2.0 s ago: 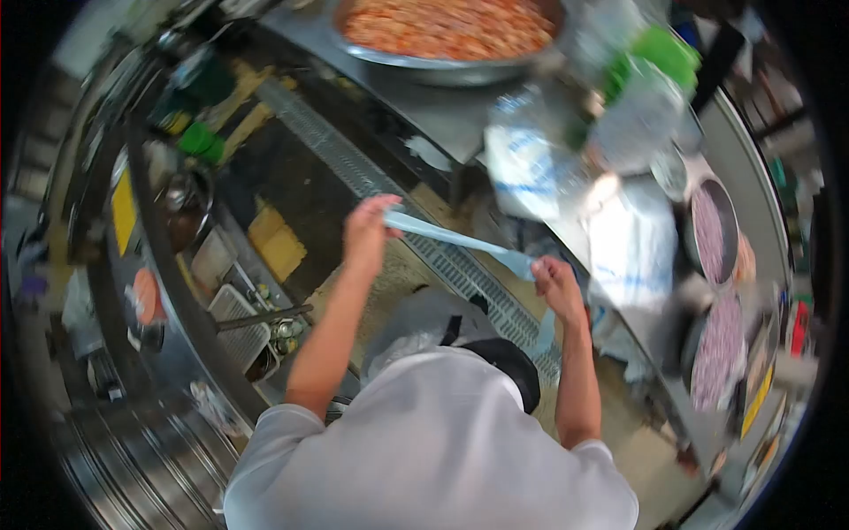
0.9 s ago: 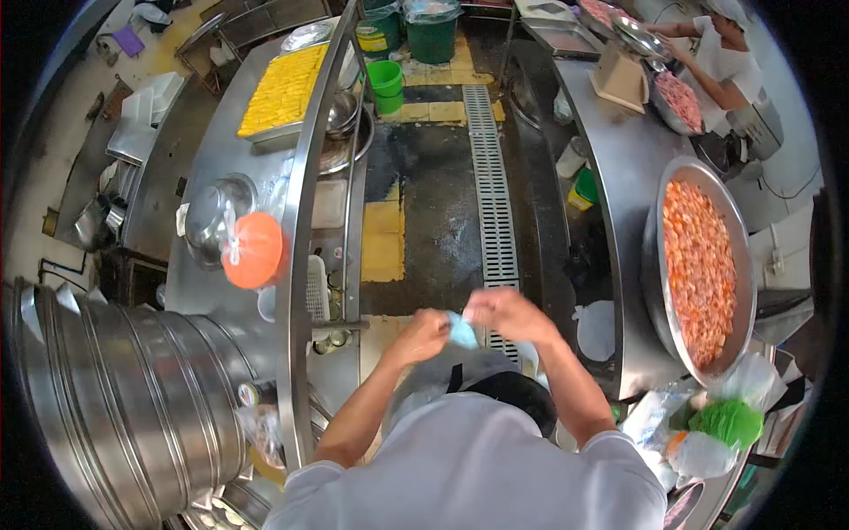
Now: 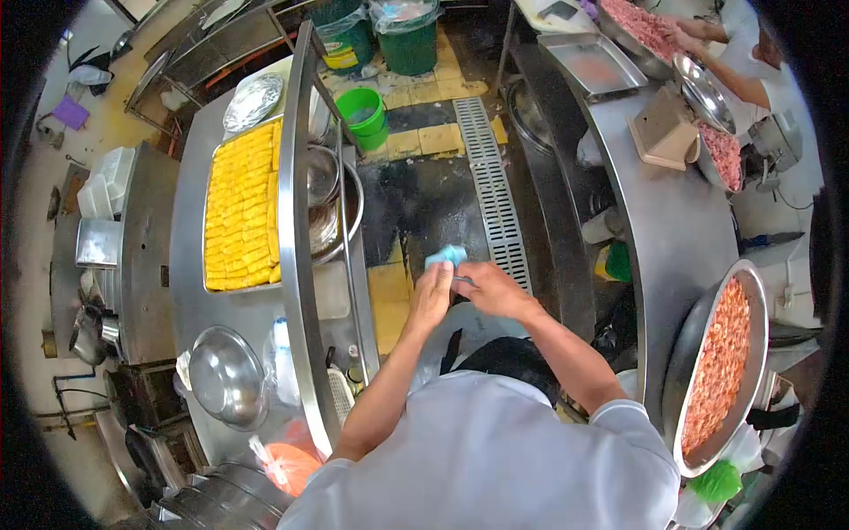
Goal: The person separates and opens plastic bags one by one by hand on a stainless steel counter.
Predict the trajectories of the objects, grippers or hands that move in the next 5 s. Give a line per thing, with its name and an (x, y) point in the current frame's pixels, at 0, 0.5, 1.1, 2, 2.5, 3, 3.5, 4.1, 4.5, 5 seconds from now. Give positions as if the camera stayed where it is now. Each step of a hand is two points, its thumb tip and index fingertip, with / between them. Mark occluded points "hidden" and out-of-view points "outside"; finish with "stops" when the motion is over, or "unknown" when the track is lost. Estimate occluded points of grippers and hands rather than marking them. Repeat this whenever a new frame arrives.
light blue disposable gloves: (447, 258) (441, 178) (506, 121) outside outside hidden hidden hidden hidden hidden
left hand: (445, 263)/(450, 271) (427, 195)/(444, 201) (484, 103)/(488, 104) outside (451, 94)/(456, 94) (529, 219)/(541, 231) (569, 402)/(573, 406) (631, 507)/(646, 505) (630, 506)/(645, 507) (645, 499)/(652, 499)
right hand: (453, 285)/(460, 282) (445, 205)/(444, 203) (514, 129)/(516, 127) (484, 43)/(493, 42) (497, 2)/(498, 6) outside/(594, 5) (561, 425)/(564, 433) (592, 514)/(588, 513) (626, 505)/(623, 503) outside

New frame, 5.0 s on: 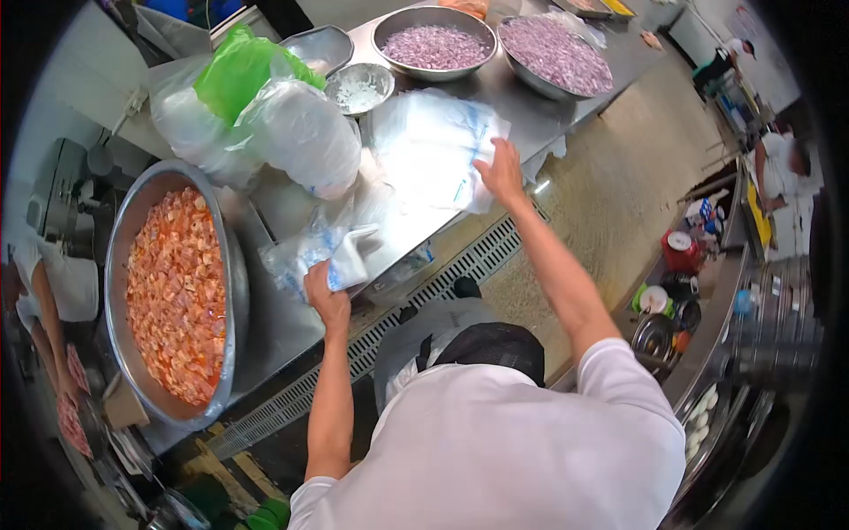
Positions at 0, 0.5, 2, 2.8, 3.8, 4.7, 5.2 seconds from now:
small wrapped pack of plastic bags: (325, 260) (357, 240) (332, 267) (497, 132) stops
stack of clear plastic bags with blue stripe: (435, 150) (432, 158) (657, 77) (515, 180) outside outside outside
empty clear plastic wrapper: hidden (400, 116) hidden (408, 191) hidden (209, 529) outside
left hand: (337, 276)/(332, 260) (358, 274)/(348, 247) (337, 284)/(327, 276) (426, 212)/(423, 219) outside outside outside
right hand: (477, 162)/(494, 140) (435, 123)/(422, 82) (589, 133)/(588, 113) (537, 193)/(527, 184) outside (206, 526)/(207, 527) outside

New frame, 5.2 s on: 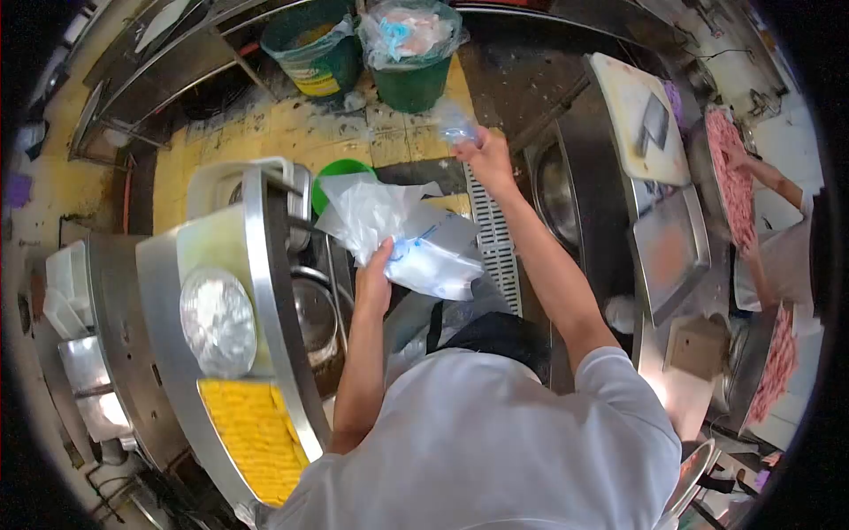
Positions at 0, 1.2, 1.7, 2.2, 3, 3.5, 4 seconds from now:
stack of clear plastic bags with blue stripe: (402, 236) (407, 76) (553, 260) (544, 528) outside outside outside
left hand: (385, 239)/(391, 233) (384, 82)/(390, 93) (539, 220)/(544, 224) (562, 517)/(567, 510) outside outside outside
right hand: (459, 142)/(461, 130) (433, 50)/(436, 61) (594, 317)/(576, 285) outside outside outside outside

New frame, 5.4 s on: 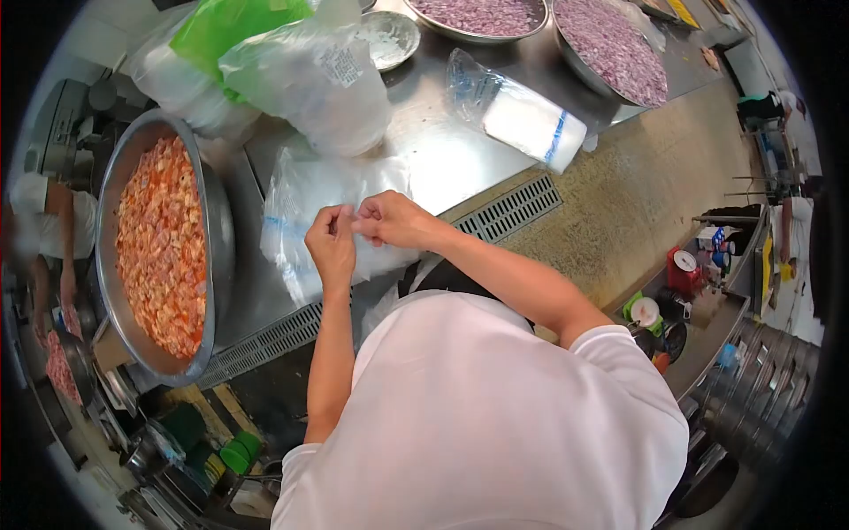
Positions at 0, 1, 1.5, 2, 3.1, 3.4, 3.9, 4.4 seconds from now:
clear plastic bag: (353, 225) (235, 55) (326, 89) (326, 89) hidden hidden hidden hidden
clear plastic bag: hidden hidden hidden (359, 226) (328, 95) (329, 89) (329, 89) hidden
clear plastic bag: hidden hidden hidden hidden hidden hidden (368, 226) (240, 77)
left hand: (346, 205)/(349, 207) (219, 71)/(213, 60) (332, 171)/(318, 168) (350, 211)/(350, 218) (313, 144)/(301, 130) (374, 216)/(366, 215) (359, 216)/(362, 217) (216, 80)/(205, 54)
right hand: (357, 226)/(367, 225) (335, 65)/(338, 44) (409, 100)/(397, 91) (365, 232)/(372, 212) (387, 115)/(378, 111) (411, 135)/(406, 127) (374, 236)/(394, 228) (331, 102)/(337, 68)

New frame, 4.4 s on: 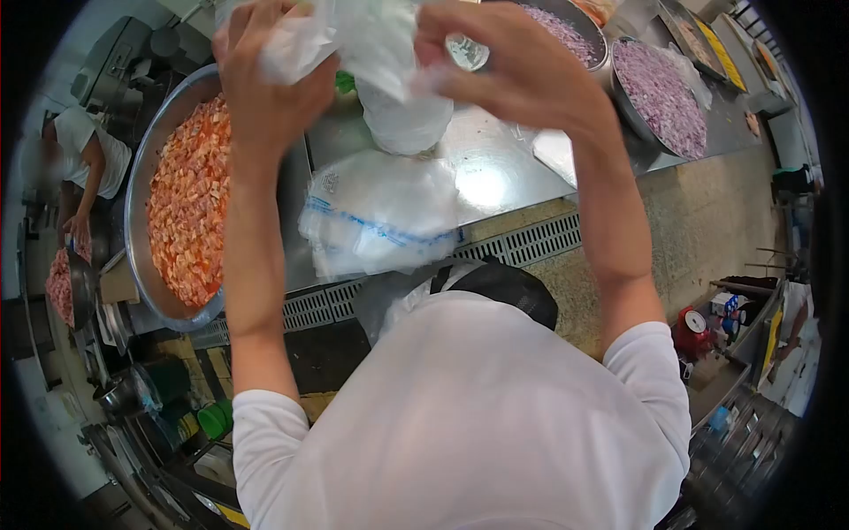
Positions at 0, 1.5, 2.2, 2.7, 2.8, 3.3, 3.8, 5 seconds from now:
clear plastic bag: hidden (390, 107) (391, 74) (391, 74) (391, 74) hidden hidden hidden
clear plastic bag: hidden hidden hidden (413, 219) (410, 221) (428, 119) (406, 82) hidden
left hand: (327, 37)/(323, 12) (361, 145)/(362, 144) (417, 210)/(409, 208) (405, 209)/(405, 213) (403, 210)/(403, 214) (375, 161)/(378, 163) (378, 134)/(371, 136) (362, 64)/(360, 49)
right hand: (431, 81)/(445, 55) (480, 138)/(508, 115) (481, 137)/(473, 132) (420, 218)/(428, 213) (416, 222)/(427, 220) (507, 118)/(532, 108) (461, 113)/(449, 99) (443, 76)/(450, 55)

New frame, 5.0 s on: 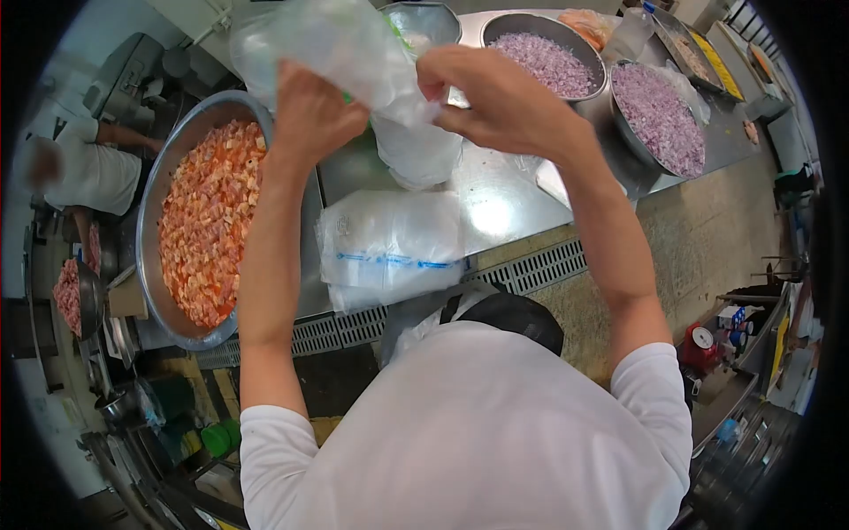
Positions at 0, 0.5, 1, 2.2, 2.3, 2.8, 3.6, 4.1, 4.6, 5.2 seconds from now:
clear plastic bag: (348, 56) (413, 107) (413, 107) hidden hidden hidden hidden hidden hidden hidden
clear plastic bag: hidden hidden (416, 244) (407, 101) (407, 101) (407, 101) hidden hidden hidden hidden
clear plastic bag: hidden hidden hidden hidden (431, 231) (417, 229) (409, 105) (407, 102) (407, 102) hidden
clear plastic bag: hidden hidden hidden hidden hidden hidden hidden (419, 233) (416, 220) (397, 104)
left hand: (374, 103)/(371, 88) (421, 222)/(410, 223) (413, 238)/(413, 240) (439, 218)/(428, 219) (436, 221)/(429, 224) (396, 219)/(407, 222) (391, 146)/(381, 132) (417, 231)/(414, 233) (382, 210)/(396, 208) (387, 143)/(385, 132)
right hand: (449, 117)/(455, 98) (487, 150)/(481, 140) (428, 248)/(436, 245) (490, 157)/(485, 150) (485, 189)/(482, 184) (443, 225)/(464, 224) (460, 136)/(450, 121) (472, 205)/(467, 196) (444, 200)/(465, 205) (451, 128)/(447, 121)

